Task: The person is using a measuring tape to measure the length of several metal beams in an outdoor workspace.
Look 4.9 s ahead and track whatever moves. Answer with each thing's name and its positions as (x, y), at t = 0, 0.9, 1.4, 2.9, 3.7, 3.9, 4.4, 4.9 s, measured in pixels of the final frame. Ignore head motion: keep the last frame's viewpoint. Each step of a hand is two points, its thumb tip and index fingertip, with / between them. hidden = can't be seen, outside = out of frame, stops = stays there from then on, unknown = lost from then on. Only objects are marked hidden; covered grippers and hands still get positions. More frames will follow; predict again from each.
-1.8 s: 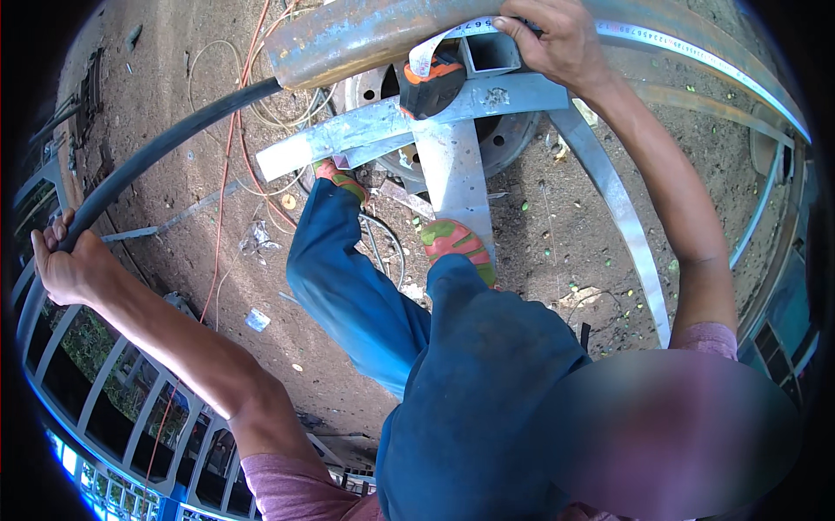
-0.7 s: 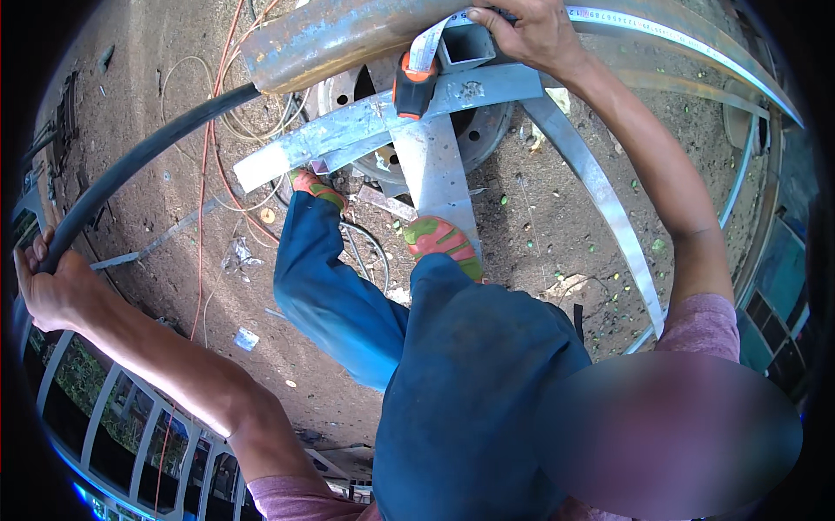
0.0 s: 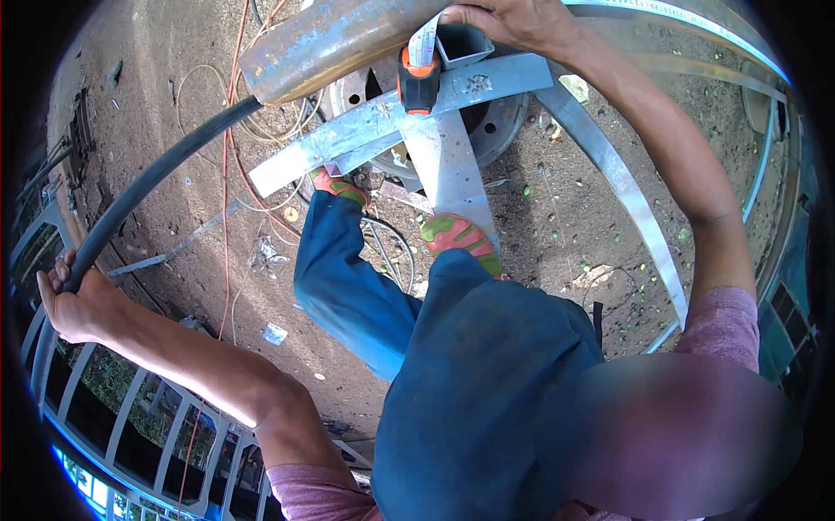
long dark metal pry bar: (110, 219) (112, 221) (106, 228) (100, 238) stops
left hand: (47, 277)/(57, 294) (43, 277)/(54, 295) (43, 276)/(55, 296) (49, 278)/(56, 296) (43, 293)/(43, 295) stops
right hand: (453, 19)/(483, 8) (437, 23)/(454, 7) (441, 24)/(457, 11) (437, 23)/(463, 9) (433, 25)/(463, 14) (437, 23)/(470, 10) stops

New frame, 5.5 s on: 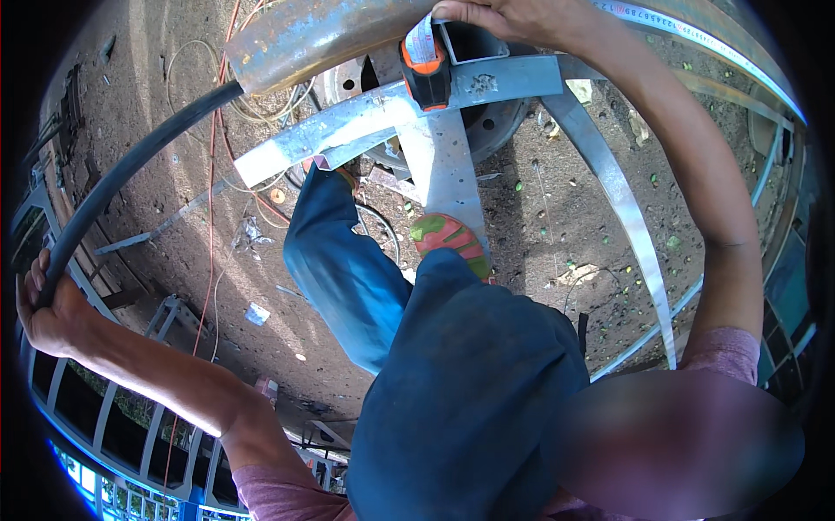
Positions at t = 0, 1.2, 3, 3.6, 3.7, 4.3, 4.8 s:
long dark metal pry bar: (78, 224) (79, 230) (78, 225) (78, 222) (80, 221) (100, 223) (113, 270)
right hand: (452, 19)/(483, 10) (448, 17)/(485, 6) (451, 2)/outside outside outside outside (450, 1)/outside

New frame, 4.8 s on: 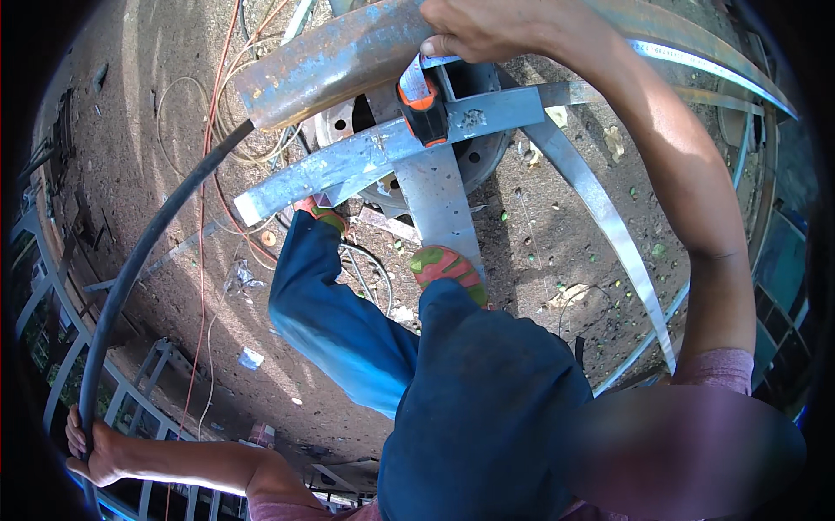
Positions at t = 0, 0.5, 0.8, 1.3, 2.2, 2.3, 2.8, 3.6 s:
long dark metal pry bar: (111, 307) (150, 384) (221, 352) (266, 340) (267, 328) (266, 326) (265, 310) (265, 314)
right hand: (442, 44)/(473, 27) (439, 58)/(466, 43) (436, 63)/(463, 46) (438, 65)/(466, 48) (476, 126)/(510, 114) (470, 127)/(504, 112) (461, 116)/(497, 102) (454, 100)/(482, 80)

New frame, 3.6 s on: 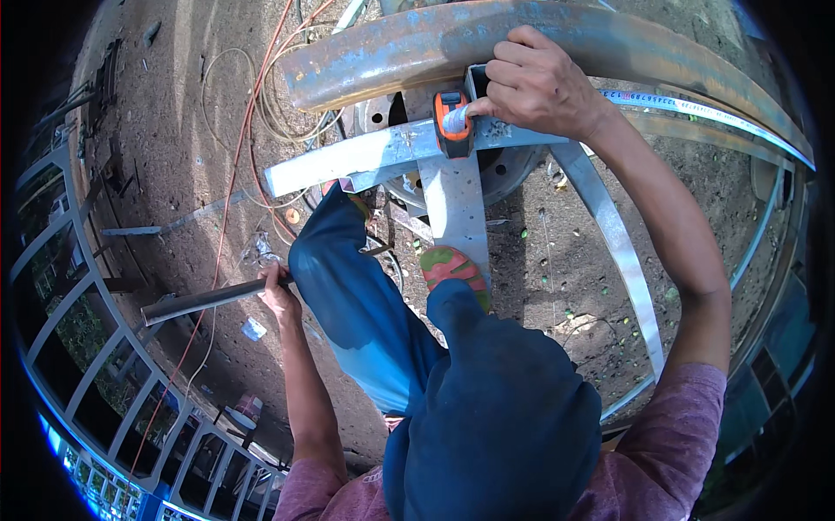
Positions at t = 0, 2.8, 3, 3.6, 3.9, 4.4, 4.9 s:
long dark metal pry bar: (275, 281) hidden (277, 167) (164, 214) (166, 210) (163, 205) (160, 200)
right hand: (483, 108)/(512, 93) (440, 80)/(472, 63) (445, 83)/(476, 67) (461, 70)/(496, 58) (463, 68)/(498, 56) (462, 66)/(490, 55) (466, 65)/(484, 56)

